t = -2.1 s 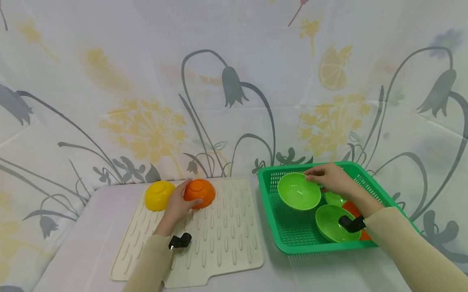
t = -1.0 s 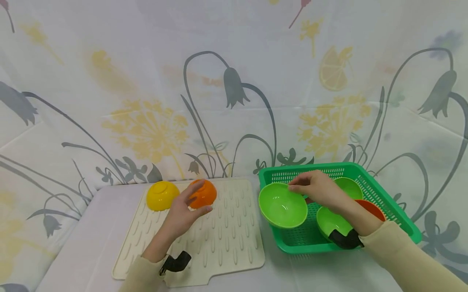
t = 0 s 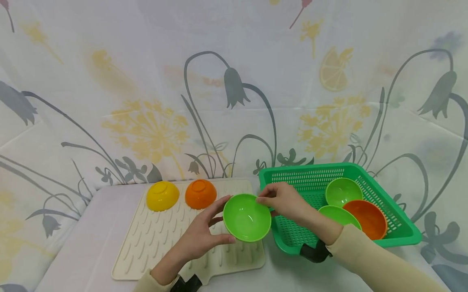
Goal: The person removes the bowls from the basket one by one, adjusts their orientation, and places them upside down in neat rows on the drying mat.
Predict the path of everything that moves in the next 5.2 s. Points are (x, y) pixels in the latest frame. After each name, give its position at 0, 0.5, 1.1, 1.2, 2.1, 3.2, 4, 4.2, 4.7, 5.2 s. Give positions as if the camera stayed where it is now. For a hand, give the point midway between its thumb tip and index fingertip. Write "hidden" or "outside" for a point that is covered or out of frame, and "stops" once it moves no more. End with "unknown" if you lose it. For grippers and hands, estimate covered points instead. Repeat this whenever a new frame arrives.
light green plastic bowl: (247, 217) (242, 219) (236, 215) (234, 213) (232, 210) (232, 213) (230, 217) (228, 218) (224, 208) (231, 193)
left hand: (238, 215) (232, 215) (222, 210) (220, 209) (221, 212) (224, 217) (224, 215) (223, 215) (221, 206) (228, 195)
right hand: (259, 201) (258, 204) (254, 204) (253, 203) (248, 208) (245, 207) (241, 213) (240, 213) (238, 206) (243, 195)

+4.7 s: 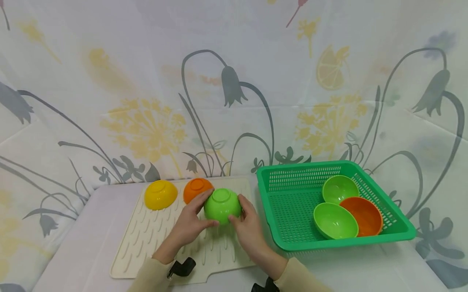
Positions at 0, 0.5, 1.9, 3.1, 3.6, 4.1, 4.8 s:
light green plastic bowl: (222, 206) (229, 191) stops
left hand: (219, 204) (226, 193) (227, 186) stops
right hand: (236, 204) (241, 193) (239, 187) (237, 182) (298, 174) (320, 176) (324, 205)

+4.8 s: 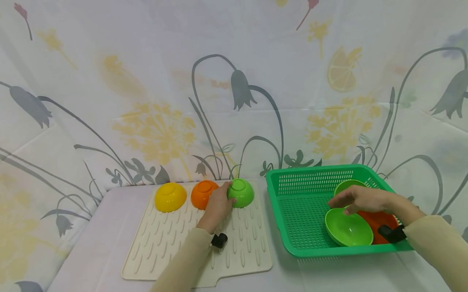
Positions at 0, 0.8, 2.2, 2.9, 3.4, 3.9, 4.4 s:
light green plastic bowl: (349, 227) (346, 226) (317, 211) (294, 215) (279, 231) (268, 230) (259, 229)
left hand: (236, 191) (236, 190) (236, 190) (244, 195) (254, 225) (255, 225) (250, 223)
right hand: (336, 209) (345, 209) (327, 196) (306, 200) (290, 209) (280, 210) (272, 213)

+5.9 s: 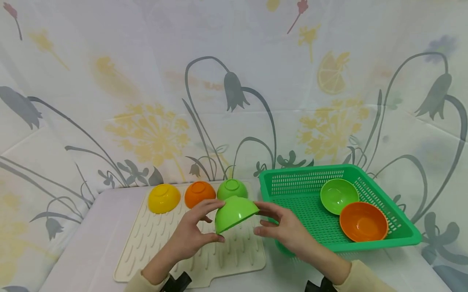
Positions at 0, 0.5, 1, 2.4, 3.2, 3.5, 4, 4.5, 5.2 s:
light green plastic bowl: (236, 214) (238, 220) (237, 221) (240, 222) (215, 234) (198, 240) (171, 238) (155, 235) (152, 235)
left hand: (228, 220) (231, 227) (231, 227) (236, 224) (212, 235) (195, 241) (172, 239) (154, 236) (153, 234)
right hand: (255, 214) (255, 210) (253, 214) (252, 218) (229, 233) (210, 237) (186, 235) (171, 237) (175, 241)

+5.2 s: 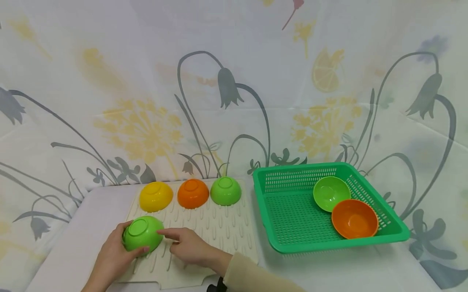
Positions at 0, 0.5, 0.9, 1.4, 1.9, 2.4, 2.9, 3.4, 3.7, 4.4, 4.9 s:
large orange plastic bowl: (355, 219) (355, 219) (355, 219) (355, 219) (355, 219) (352, 220) (353, 217) (341, 206) (326, 201) (294, 201) (265, 216)
right hand: (168, 240) (202, 209) (257, 174) (318, 165) (344, 195) (351, 202) (354, 200) (346, 192) (334, 187) (305, 188) (276, 201)

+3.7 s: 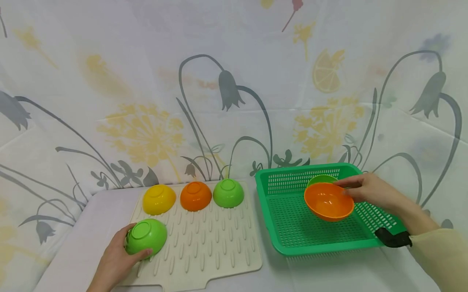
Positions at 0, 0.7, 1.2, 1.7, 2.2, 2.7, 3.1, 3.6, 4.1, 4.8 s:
large orange plastic bowl: (329, 202) (297, 203) (268, 218) (241, 221) (225, 222) (226, 223) (226, 222) (227, 219) (223, 217) (220, 216)
left hand: (147, 236) (146, 235) (147, 231) (163, 218) (212, 225) (216, 222) (216, 222) (215, 219) (213, 219) (211, 223)
right hand: (337, 189) (308, 189) (279, 203) (256, 204) (242, 208) (242, 209) (244, 209) (246, 210) (240, 209) (238, 207)

